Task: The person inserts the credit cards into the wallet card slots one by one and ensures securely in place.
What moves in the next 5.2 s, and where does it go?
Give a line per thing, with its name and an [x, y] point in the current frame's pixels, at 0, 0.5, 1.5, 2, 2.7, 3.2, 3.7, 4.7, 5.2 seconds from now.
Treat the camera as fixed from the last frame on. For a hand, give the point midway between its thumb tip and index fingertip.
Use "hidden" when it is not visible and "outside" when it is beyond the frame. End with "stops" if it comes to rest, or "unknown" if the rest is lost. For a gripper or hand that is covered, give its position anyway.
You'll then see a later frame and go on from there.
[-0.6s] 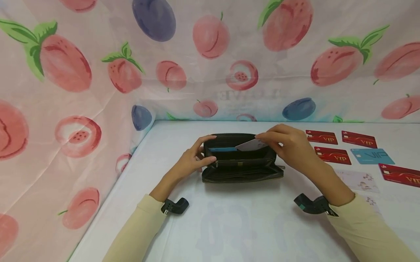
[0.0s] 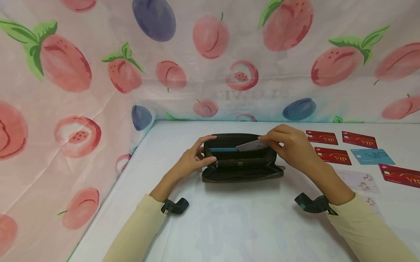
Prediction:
right hand: [264, 141] [263, 142] [264, 146] [265, 146] [265, 148] stops

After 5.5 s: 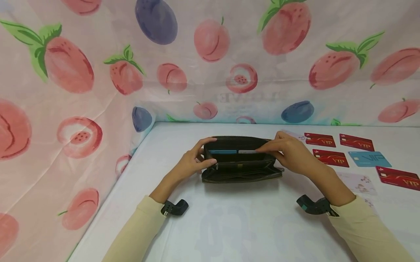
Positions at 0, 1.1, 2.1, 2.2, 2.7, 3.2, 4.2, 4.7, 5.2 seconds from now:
pale pink floral card: [294, 135] hidden [290, 136] [291, 136] [292, 137] [291, 136] [294, 134] [296, 128] [283, 118]
right hand: [263, 153] [274, 142] [298, 136] [299, 137] [300, 139] [299, 139] [301, 136] [304, 126] [293, 118]

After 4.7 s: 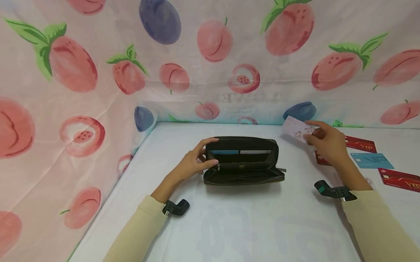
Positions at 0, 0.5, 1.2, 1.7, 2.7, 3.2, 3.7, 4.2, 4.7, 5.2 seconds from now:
pale pink floral card: [298, 129] [285, 119] [265, 128] [253, 138] [242, 142] [235, 143] [231, 143] [229, 144] [224, 145] [223, 145]
right hand: [305, 127] [295, 119] [275, 127] [264, 135] [251, 139] [243, 139] [240, 139] [238, 140] [235, 142] [233, 143]

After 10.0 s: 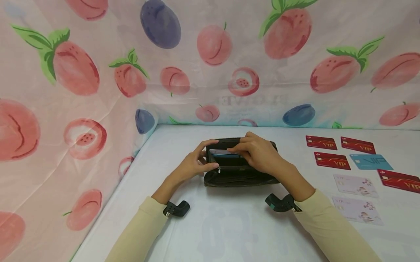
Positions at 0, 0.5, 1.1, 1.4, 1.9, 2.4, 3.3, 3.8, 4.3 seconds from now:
right hand: [233, 153] [234, 153] [235, 153] [235, 153] [235, 153] [243, 146] [319, 143] [353, 174] [367, 208]

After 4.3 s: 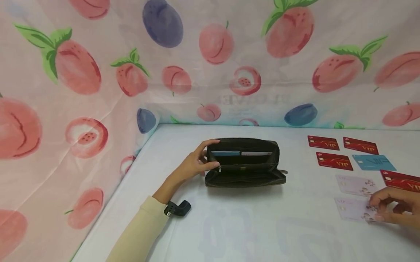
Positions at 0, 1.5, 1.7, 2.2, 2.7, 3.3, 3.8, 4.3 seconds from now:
pale pink floral card: [358, 210] [361, 205] [362, 204] [348, 174] [312, 148] [283, 129] [273, 136] [266, 141]
right hand: [369, 210] [363, 203] [364, 199] [355, 171] [321, 146] [291, 129] [281, 134] [272, 137]

